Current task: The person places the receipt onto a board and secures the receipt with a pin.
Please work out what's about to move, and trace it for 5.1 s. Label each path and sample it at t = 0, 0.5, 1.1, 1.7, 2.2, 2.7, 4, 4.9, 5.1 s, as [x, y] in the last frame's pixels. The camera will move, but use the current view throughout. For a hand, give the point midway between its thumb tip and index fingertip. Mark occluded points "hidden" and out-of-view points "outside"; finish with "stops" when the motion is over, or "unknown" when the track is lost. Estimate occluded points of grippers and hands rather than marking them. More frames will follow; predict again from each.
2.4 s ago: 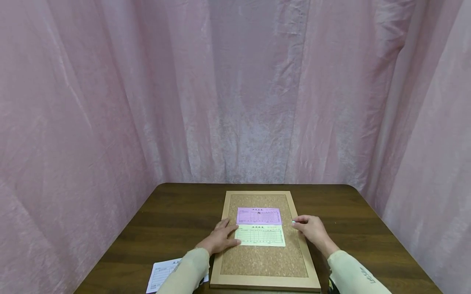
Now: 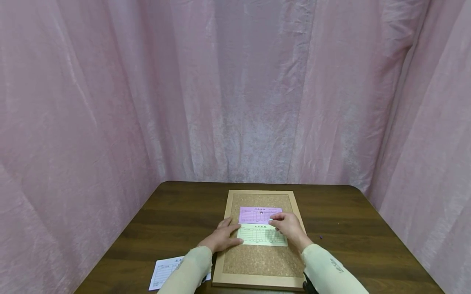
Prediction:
light blue push pin: [270, 220] [266, 221] [263, 222] [261, 223] stops
right hand: [267, 220] [264, 221] [261, 221] [258, 223] [258, 224] stops

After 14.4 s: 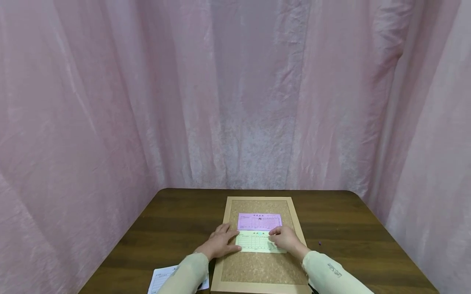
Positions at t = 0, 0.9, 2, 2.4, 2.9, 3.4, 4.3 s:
left hand: [239, 239] [227, 240] [200, 243] [187, 247] [170, 255] [162, 263] [156, 264]
right hand: [268, 236] [279, 235] [294, 242] stops

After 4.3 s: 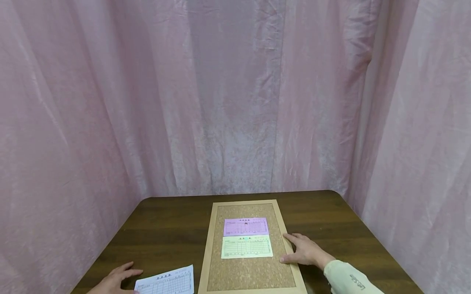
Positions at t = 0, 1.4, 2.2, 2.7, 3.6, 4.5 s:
white paper receipt: [164, 283] [161, 278] [158, 279] [159, 273] [167, 251] [190, 240]
left hand: [139, 279] [135, 281] [136, 273] [137, 265] [141, 249] [165, 238]

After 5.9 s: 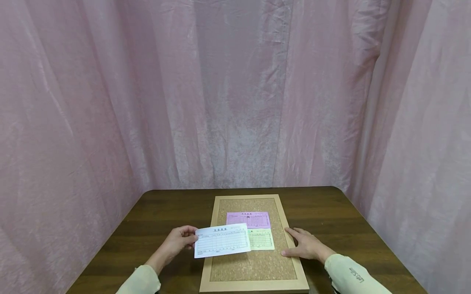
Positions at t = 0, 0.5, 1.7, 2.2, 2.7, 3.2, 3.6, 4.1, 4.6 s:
white paper receipt: [222, 240] [231, 244] [243, 247] [244, 250] [246, 254] [248, 259] [250, 261] stops
left hand: [197, 234] [206, 236] [216, 238] [218, 241] [221, 245] [223, 249] stops
right hand: [282, 239] [281, 238] [264, 236] [265, 240] [267, 245] [268, 249] [270, 252] stops

